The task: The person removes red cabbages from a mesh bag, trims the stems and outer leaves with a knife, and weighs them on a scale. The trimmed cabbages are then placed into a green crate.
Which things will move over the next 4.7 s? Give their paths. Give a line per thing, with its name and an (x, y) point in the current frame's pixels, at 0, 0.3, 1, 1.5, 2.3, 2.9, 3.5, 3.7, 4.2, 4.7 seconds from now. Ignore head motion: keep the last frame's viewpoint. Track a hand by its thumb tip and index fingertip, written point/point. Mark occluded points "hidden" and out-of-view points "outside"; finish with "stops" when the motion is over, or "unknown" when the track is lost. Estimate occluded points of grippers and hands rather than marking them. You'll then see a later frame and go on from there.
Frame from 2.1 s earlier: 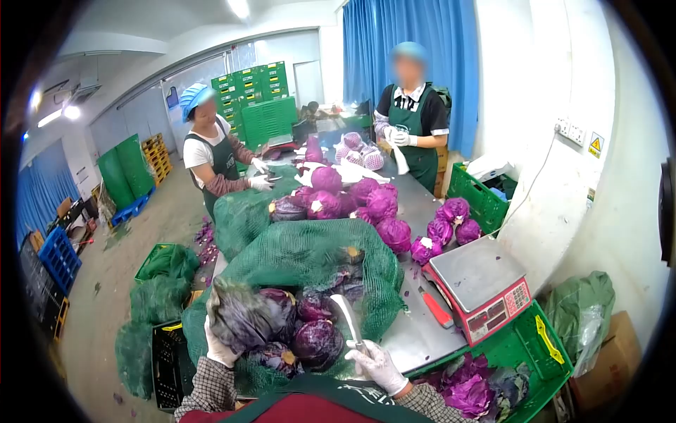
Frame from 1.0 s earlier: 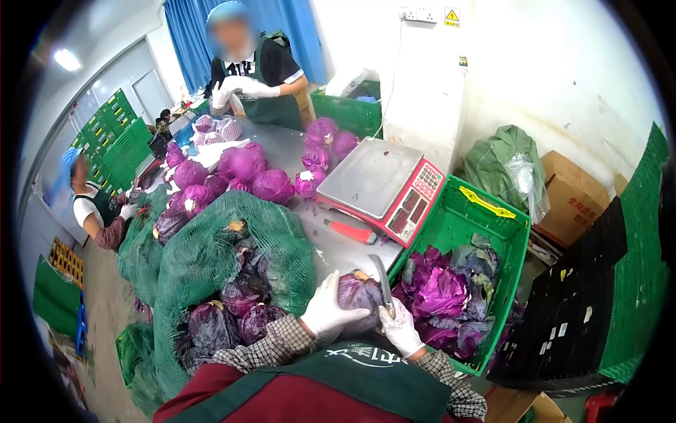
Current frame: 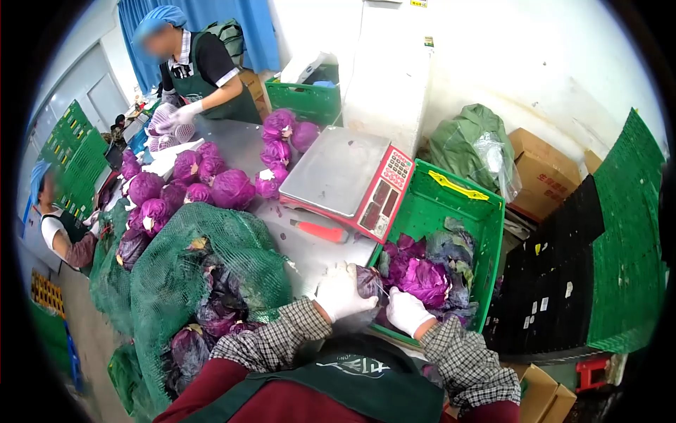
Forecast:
curved trimming knife: (383, 291) (373, 282) (363, 277) (371, 260) (352, 270) (413, 269) (352, 260) (376, 269) (363, 269) (370, 272)
large leafy red cabbage: (360, 293) (358, 297) (343, 300) (338, 302) (324, 297) (322, 285) (329, 281) (321, 290) (324, 296) (307, 296)
left hand: (373, 299)/(349, 269) (369, 304)/(349, 270) (346, 319)/(335, 275) (331, 330)/(313, 283) (333, 328)/(310, 269) (322, 311)/(302, 253) (338, 309)/(306, 263) (327, 318)/(297, 271) (326, 324)/(314, 272) (311, 323)/(292, 269)
right hand: (390, 302)/(394, 299) (383, 295)/(386, 290) (353, 295)/(363, 264) (368, 282)/(369, 272) (344, 294)/(349, 294) (405, 279)/(410, 267) (355, 281)/(357, 266) (371, 285)/(373, 277) (354, 291)/(358, 280) (360, 293)/(362, 287)

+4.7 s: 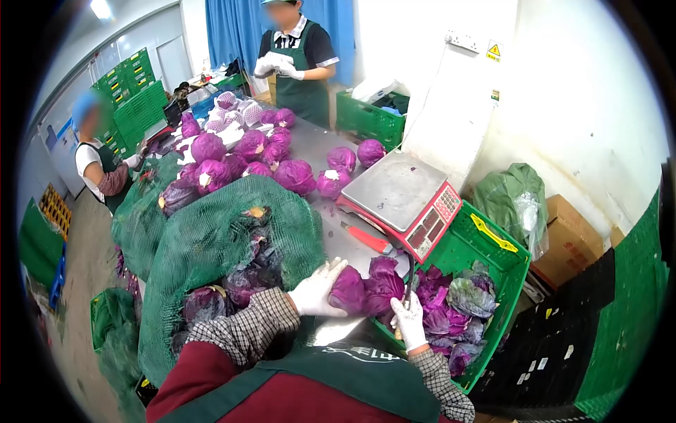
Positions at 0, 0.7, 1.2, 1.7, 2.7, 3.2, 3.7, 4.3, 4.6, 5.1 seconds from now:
curved trimming knife: (409, 283) (367, 283) (407, 274) (385, 277) (408, 269) (399, 281) (388, 280) (385, 284) (377, 300) (387, 297)
large leafy red cabbage: (348, 290) (340, 298) (362, 283) (371, 286) (370, 292) (375, 296) (369, 299) (353, 292) (349, 292) (363, 293)
left hand: (343, 315)/(341, 262) (322, 321)/(343, 276) (355, 310)/(352, 259) (376, 312)/(366, 265) (363, 318)/(362, 265) (359, 315)/(371, 266) (353, 316)/(372, 269) (354, 307)/(354, 269) (359, 301)/(352, 272) (369, 316)/(365, 269)
right hand: (394, 300)/(397, 296) (362, 301)/(358, 296) (396, 309)/(407, 288) (384, 298)/(388, 283) (391, 287)/(394, 287) (387, 293)/(396, 275) (382, 287)/(383, 274) (375, 306)/(375, 294) (374, 300)/(376, 294) (373, 304)/(379, 289)

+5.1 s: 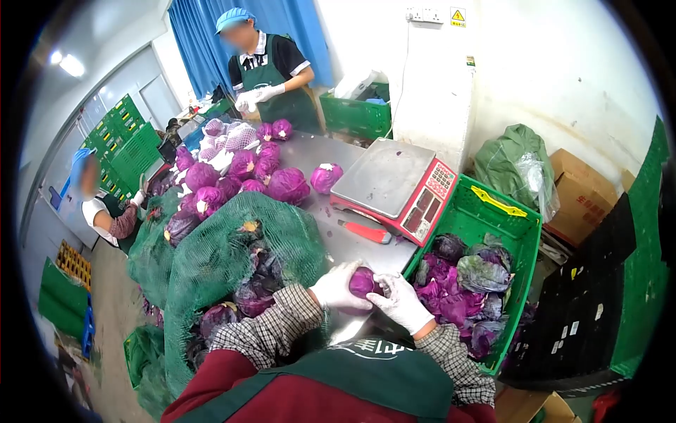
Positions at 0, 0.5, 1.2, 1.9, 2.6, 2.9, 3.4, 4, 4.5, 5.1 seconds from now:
curved trimming knife: (384, 287) (433, 267) (385, 291) (415, 253) (422, 256) (418, 260) (390, 290) (387, 290) (386, 288) (367, 282)
large leafy red cabbage: (360, 287) (355, 290) (365, 280) (364, 267) (369, 265) (377, 207) (382, 179) (379, 176) (381, 176) (278, 146)
left hand: (369, 309)/(360, 262) (356, 311)/(350, 262) (368, 308)/(364, 246) (344, 248)/(367, 255) (356, 270)/(360, 234) (380, 221)/(358, 185) (379, 183)/(356, 150) (376, 169)/(352, 138) (392, 191)/(374, 141) (294, 151)/(264, 137)
right hand: (370, 296)/(376, 280) (416, 290)/(422, 275) (371, 301)/(375, 280) (402, 263)/(398, 255) (399, 279)/(402, 255) (403, 276)/(406, 259) (383, 314)/(382, 303) (381, 314)/(381, 303) (382, 311)/(381, 304) (368, 304)/(365, 305)

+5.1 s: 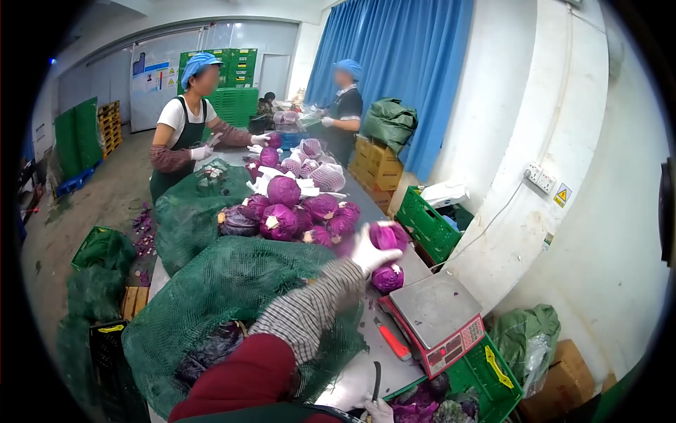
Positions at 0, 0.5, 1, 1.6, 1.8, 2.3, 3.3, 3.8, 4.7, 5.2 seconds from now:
curved trimming knife: (376, 385) (371, 376) (374, 370) (379, 380) (377, 379) (329, 369) (408, 412) (393, 410) (422, 379) (425, 393)
large leafy red cabbage: (387, 239) (322, 202) (324, 207) hidden hidden hidden hidden hidden hidden hidden
small dark red cabbage: hidden hidden (274, 375) (274, 375) (274, 375) (282, 380) (380, 394) (381, 393) (384, 387) (406, 394)
left hand: (399, 256)/(379, 221) (329, 201)/(331, 187) (332, 218)/(324, 202) (314, 337)/(312, 314) (313, 347)/(315, 317) (287, 393)/(268, 357) (374, 414)/(389, 371) (377, 408)/(387, 370) (369, 404)/(389, 360) (424, 398)/(434, 342)
right hand: (366, 401)/(362, 400) (359, 392)/(362, 388) (364, 387)/(364, 383) (366, 402)/(361, 396) (363, 405)/(362, 399) (325, 394)/(321, 387) outside/(398, 422) outside (412, 396)/(426, 385) (409, 398)/(419, 393)

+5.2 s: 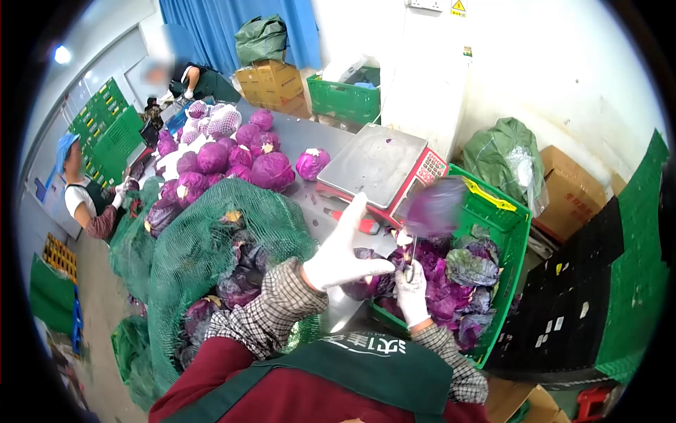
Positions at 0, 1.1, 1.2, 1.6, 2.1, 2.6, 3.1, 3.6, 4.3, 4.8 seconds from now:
curved trimming knife: (412, 259) hidden hidden (407, 252) (450, 272) (391, 282) (366, 260) (369, 267) (434, 267) (406, 266)
small dark red cabbage: (364, 275) (375, 266) (375, 265) (347, 275) (352, 275) (354, 274) (336, 274) (340, 269) (339, 271) (347, 273)
left hand: (387, 270)/(361, 200) (389, 287)/(367, 243) (391, 286)/(369, 244) (345, 303)/(328, 252) (349, 302)/(351, 251) (353, 300)/(352, 247) (314, 292)/(329, 241) (343, 291)/(327, 236) (337, 294)/(325, 239) (344, 297)/(345, 239)
right hand: (399, 273)/(405, 262) (390, 283)/(394, 263) (391, 280)/(395, 263) (402, 286)/(407, 271) (438, 280)/(455, 262) (378, 284)/(384, 277) (360, 281)/(362, 276) (372, 276)/(376, 275) (422, 270)/(423, 267) (393, 264)/(395, 264)

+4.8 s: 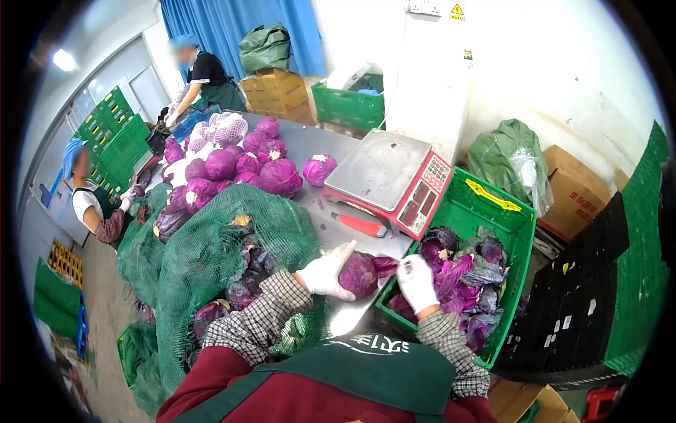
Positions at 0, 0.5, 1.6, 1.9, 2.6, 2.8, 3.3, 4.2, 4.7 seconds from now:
curved trimming knife: (413, 267) (378, 265) (375, 264) (372, 271) (406, 272) (382, 259) (373, 266) (435, 271) (347, 258)
left hand: (352, 298)/(353, 241) (365, 300)/(358, 242) (371, 299)/(350, 248) (376, 294)/(355, 247) (362, 293)/(339, 242) (363, 299)/(352, 243) (372, 304)/(357, 251) (342, 305)/(326, 252) (345, 296)/(349, 250)
right hand: (401, 265)/(402, 265) (373, 288)/(378, 276) (378, 290)/(381, 269) (375, 287)/(380, 269) (399, 279)/(408, 259) (383, 290)/(385, 268) (382, 286)/(388, 268) (435, 269)/(426, 272) (361, 280)/(358, 262)

